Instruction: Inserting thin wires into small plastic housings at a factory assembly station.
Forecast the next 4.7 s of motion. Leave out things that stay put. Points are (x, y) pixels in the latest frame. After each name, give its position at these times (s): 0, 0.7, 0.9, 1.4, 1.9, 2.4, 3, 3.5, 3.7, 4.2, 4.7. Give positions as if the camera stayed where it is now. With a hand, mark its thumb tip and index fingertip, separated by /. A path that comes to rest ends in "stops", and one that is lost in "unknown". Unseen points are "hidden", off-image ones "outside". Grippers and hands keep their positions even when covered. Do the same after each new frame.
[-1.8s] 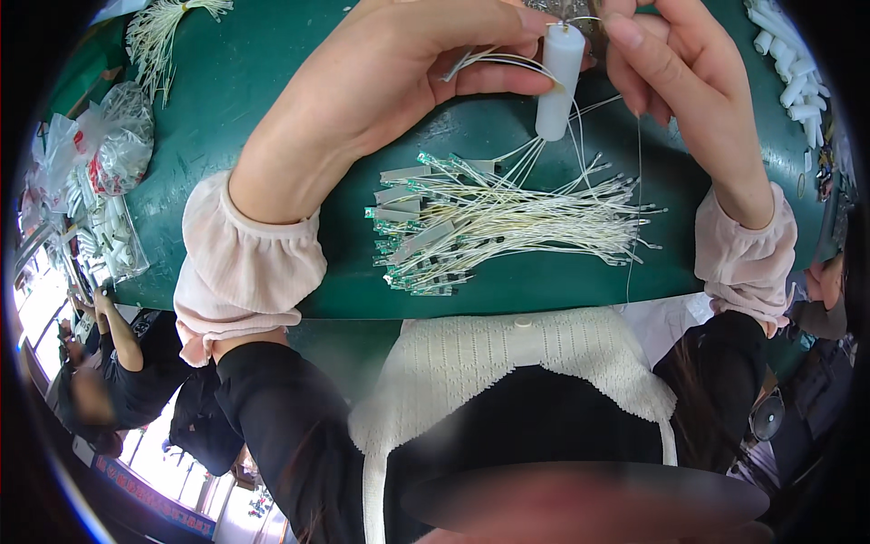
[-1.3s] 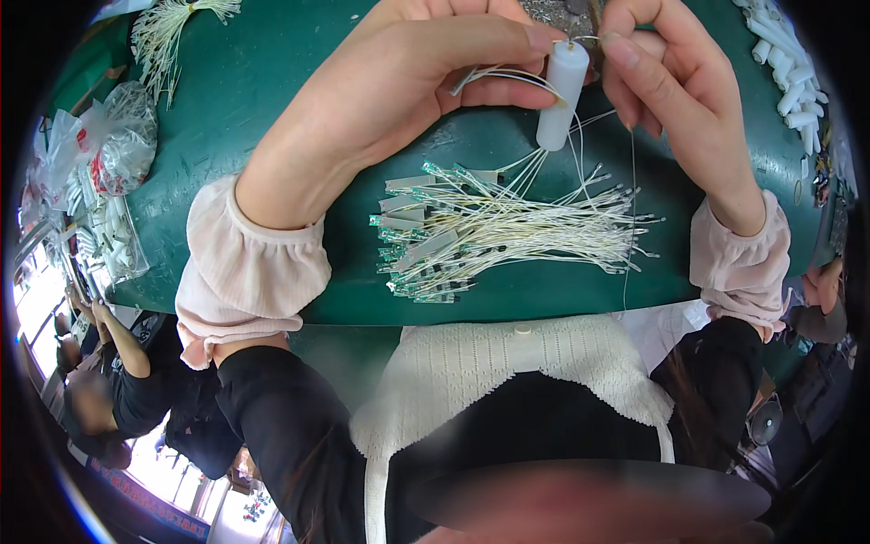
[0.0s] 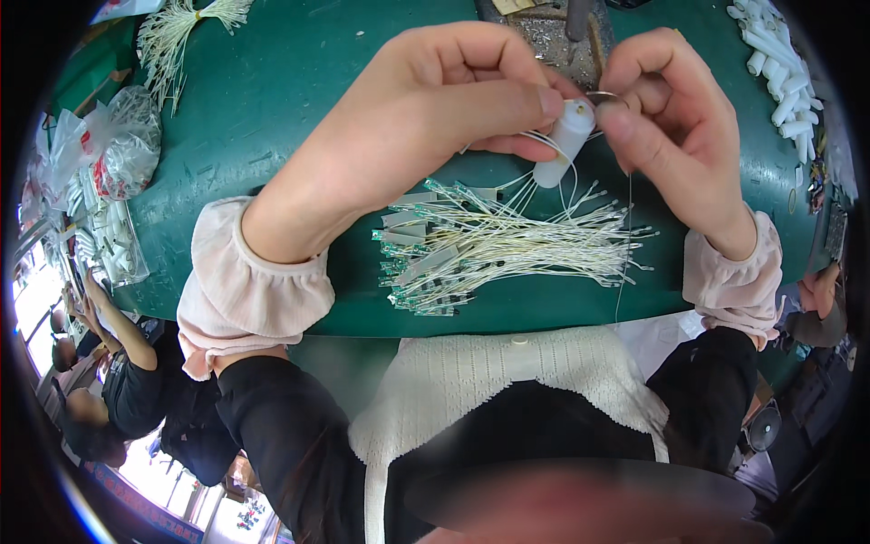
white plastic cylinder: (564, 141) (562, 153) (560, 149) (560, 150) (559, 133) (566, 113) stops
small circuit board with white wires: (530, 136) (491, 145) (489, 146) (495, 154) (488, 122) (491, 98) stops
thin solder wire: (629, 197) (630, 205) (630, 202) (629, 205) (628, 189) (627, 185) (626, 181) (627, 186) (624, 184) (619, 183) (617, 182)
left hand: (552, 97)/(551, 110) (520, 102)/(519, 104) (521, 107)/(517, 108) (543, 117)/(540, 124) (522, 81)/(532, 82) (527, 48)/(534, 57) (528, 48)/(528, 55) (528, 52)/(532, 59) (520, 52)/(525, 59) (527, 60)/(526, 64) (516, 93)/(523, 95)
right hand: (604, 117)/(606, 78) (580, 155)/(583, 106) (579, 147)/(577, 98) (576, 147)/(568, 98) (600, 90)/(604, 81) unknown

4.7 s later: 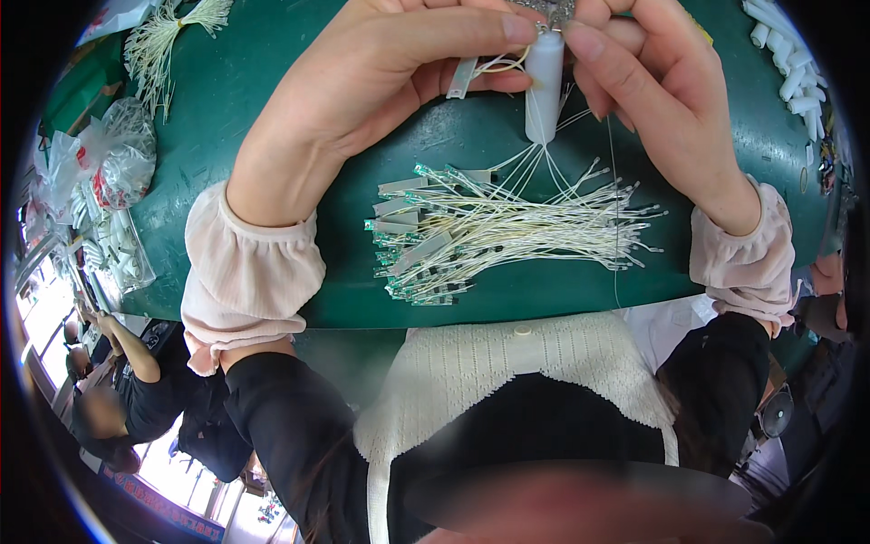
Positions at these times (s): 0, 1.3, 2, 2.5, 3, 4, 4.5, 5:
white plastic cylinder: (544, 86) (571, 201) (273, 341) hidden hidden hidden hidden hidden
small circuit board with white wires: (465, 75) (382, 276) (287, 312) hidden hidden hidden hidden hidden
white plastic cylinder: hidden hidden hidden (703, 18) (688, 74) (575, 168) (567, 168) (568, 162)
small circuit board with white wires: hidden hidden hidden hidden hidden (494, 132) (492, 162) (547, 163)
thin solder wire: (612, 156) (646, 259) (712, 228) (738, 187) (721, 251) (626, 222) (619, 222) (632, 211)
left hand: (488, 65)/(498, 67) (404, 169)/(374, 146) (258, 364)/(252, 359) (405, 241)/(401, 216) (396, 246)/(394, 235) (536, 168)/(537, 154) (518, 194)/(522, 169) (548, 141)/(550, 126)
right hand: (568, 40)/(580, 34) (592, 260)/(563, 206) (742, 42)/(743, 36) (725, 39)/(724, 22) (732, 69)/(722, 35) (581, 192)/(588, 142) (576, 188)/(581, 136) (584, 158)/(584, 112)

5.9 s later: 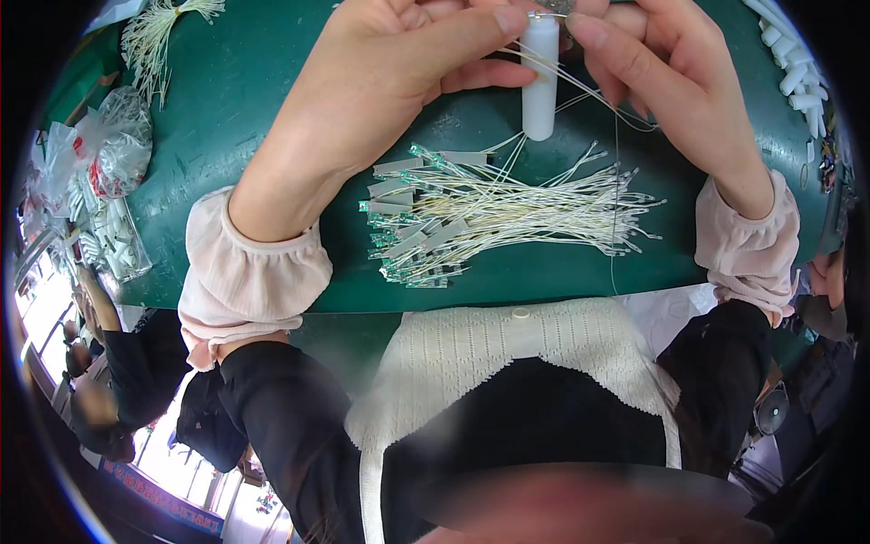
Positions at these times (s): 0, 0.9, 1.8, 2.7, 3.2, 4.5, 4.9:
white plastic cylinder: (540, 78) (542, 75) (541, 89) (551, 81) (538, 85) (558, 119) (559, 131)
small circuit board with white wires: (517, 52) (512, 46) (511, 63) (517, 46) (508, 59) hidden (513, 153)
thin solder wire: (617, 150) (611, 144) (613, 157) (615, 150) (621, 155) (630, 197) (630, 205)
left hand: (496, 10)/(492, 7) outside (495, 21)/(495, 21) outside (483, 18)/(483, 16) (521, 109)/(543, 72) (536, 113)/(544, 92)
right hand: (653, 73)/(648, 47) (571, 4)/(584, 2) (566, 63)/(562, 12) (555, 46)/(562, 1) (566, 71)/(574, 33) (612, 110)/(600, 85) (585, 143)/(590, 98)

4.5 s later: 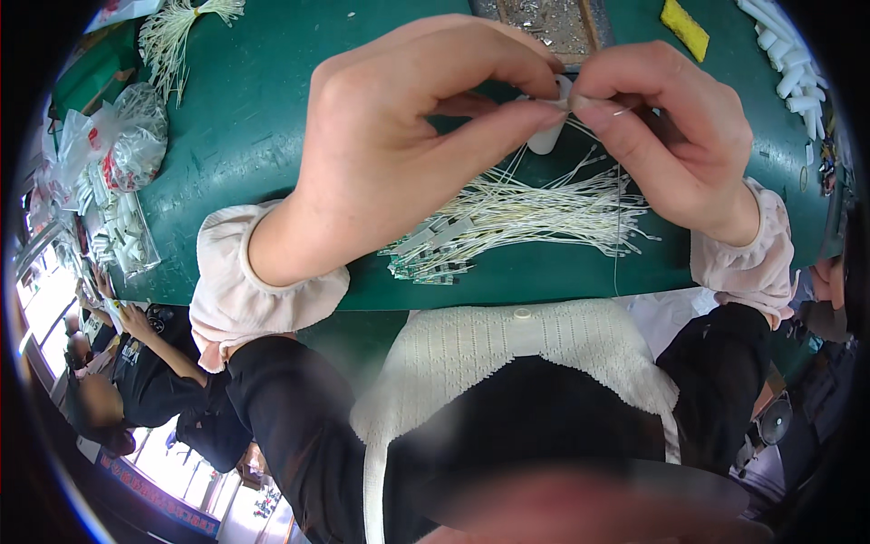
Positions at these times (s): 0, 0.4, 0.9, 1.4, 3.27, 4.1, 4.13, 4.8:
white plastic cylinder: (549, 120) (551, 132) (554, 117) (543, 95) (551, 40) (553, 34) (551, 30) (535, 5)
small circuit board with white wires: hidden (506, 150) (482, 174) (482, 184) (507, 95) (527, 98) (525, 96) (533, 64)
thin solder wire: (618, 193) (619, 201) (617, 222) (621, 230) (629, 157) (626, 164) (624, 163) (621, 152)
left hand: (515, 110)/(534, 76) (527, 113)/(535, 94) (472, 104)/(476, 82) (503, 134)/(495, 112) (516, 110)/(508, 94) (531, 99)/(533, 107) (529, 95)/(531, 102) (525, 68)/(522, 70)
right hand: (601, 111)/(588, 88) (577, 143)/(580, 101) (571, 142)/(561, 100) (564, 139)/(560, 102) (583, 71)/(590, 43) (581, 79)/(575, 30) (581, 76)/(576, 30) (594, 51)/(599, 48)

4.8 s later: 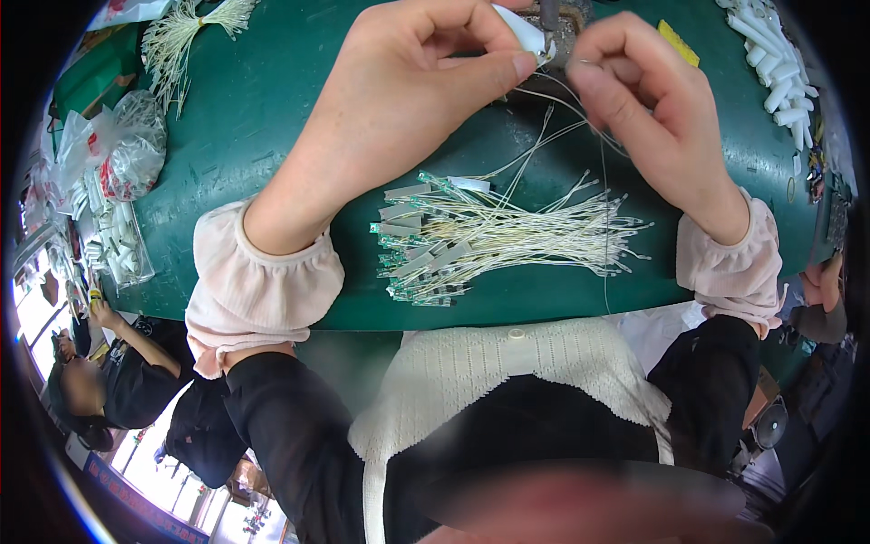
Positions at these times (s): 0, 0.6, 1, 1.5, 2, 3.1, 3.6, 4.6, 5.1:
white plastic cylinder: (522, 31) (525, 29) (526, 29) (518, 49) (333, 171) hidden hidden hidden hidden
small circuit board with white wires: (519, 88) (522, 87) (519, 84) (519, 102) (353, 224) hidden hidden hidden hidden
white plastic cylinder: hidden hidden hidden hidden hidden (754, 17) (597, 119) (531, 163) (526, 134)
small circuit board with white wires: hidden hidden hidden hidden hidden hidden hidden (495, 174) (481, 126)
thin solder wire: (604, 170) (602, 167) (601, 162) (625, 151) (649, 172) (741, 176) (721, 182) (597, 222) (614, 190)
left hand: (512, 93)/(509, 94) (520, 92)/(512, 92) (518, 87)/(510, 87) (506, 112)/(503, 114) (325, 215)/(315, 227) (411, 243)/(399, 227) (432, 227)/(429, 205) (527, 136)/(516, 138) (490, 106)/(489, 104)
right hand: (578, 74)/(583, 70) (574, 56)/(596, 62) (575, 56)/(593, 58) (608, 23)/(617, 42) (658, 70)/(645, 73) (758, 44)/(766, 30) (664, 134)/(657, 98) (531, 162)/(553, 116) (577, 89)/(590, 80)

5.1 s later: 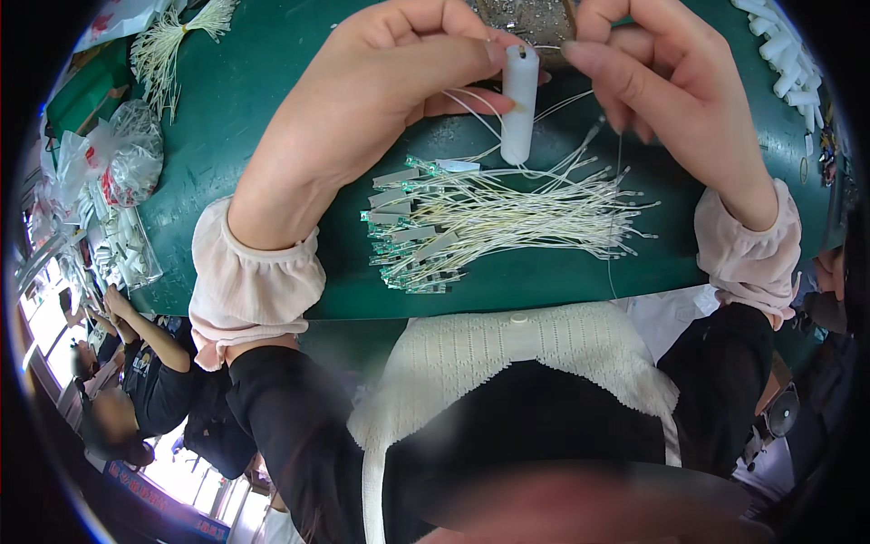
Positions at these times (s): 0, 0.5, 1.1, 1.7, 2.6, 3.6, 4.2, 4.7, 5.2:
white plastic cylinder: (518, 105) (520, 80) (540, 77) (526, 84) (518, 70) (542, 96) (551, 99) (545, 106) (535, 93)
small circuit board with white wires: (469, 99) (464, 73) (479, 71) (471, 84) (463, 72) (503, 122) (491, 99) (519, 110) (506, 85)
thin solder wire: (618, 163) (600, 147) (599, 147) (584, 152) (576, 145) (600, 181) (607, 173) (602, 169) (593, 161)
left hand: (478, 77)/(477, 75) (457, 47)/(457, 49) (488, 12)/(487, 18) (475, 68)/(475, 70) (458, 41)/(463, 44) (505, 60)/(506, 72) (474, 71)/(474, 68) (490, 67)/(495, 85) (497, 54)/(513, 56)
right hand: (572, 57)/(586, 47) (566, 29)/(575, 26) (566, 38)/(572, 30) (526, 67)/(556, 36) (541, 51)/(554, 34) (529, 94)/(548, 50) (558, 123)/(571, 77) (547, 91)/(523, 52) (556, 49)/(554, 33)

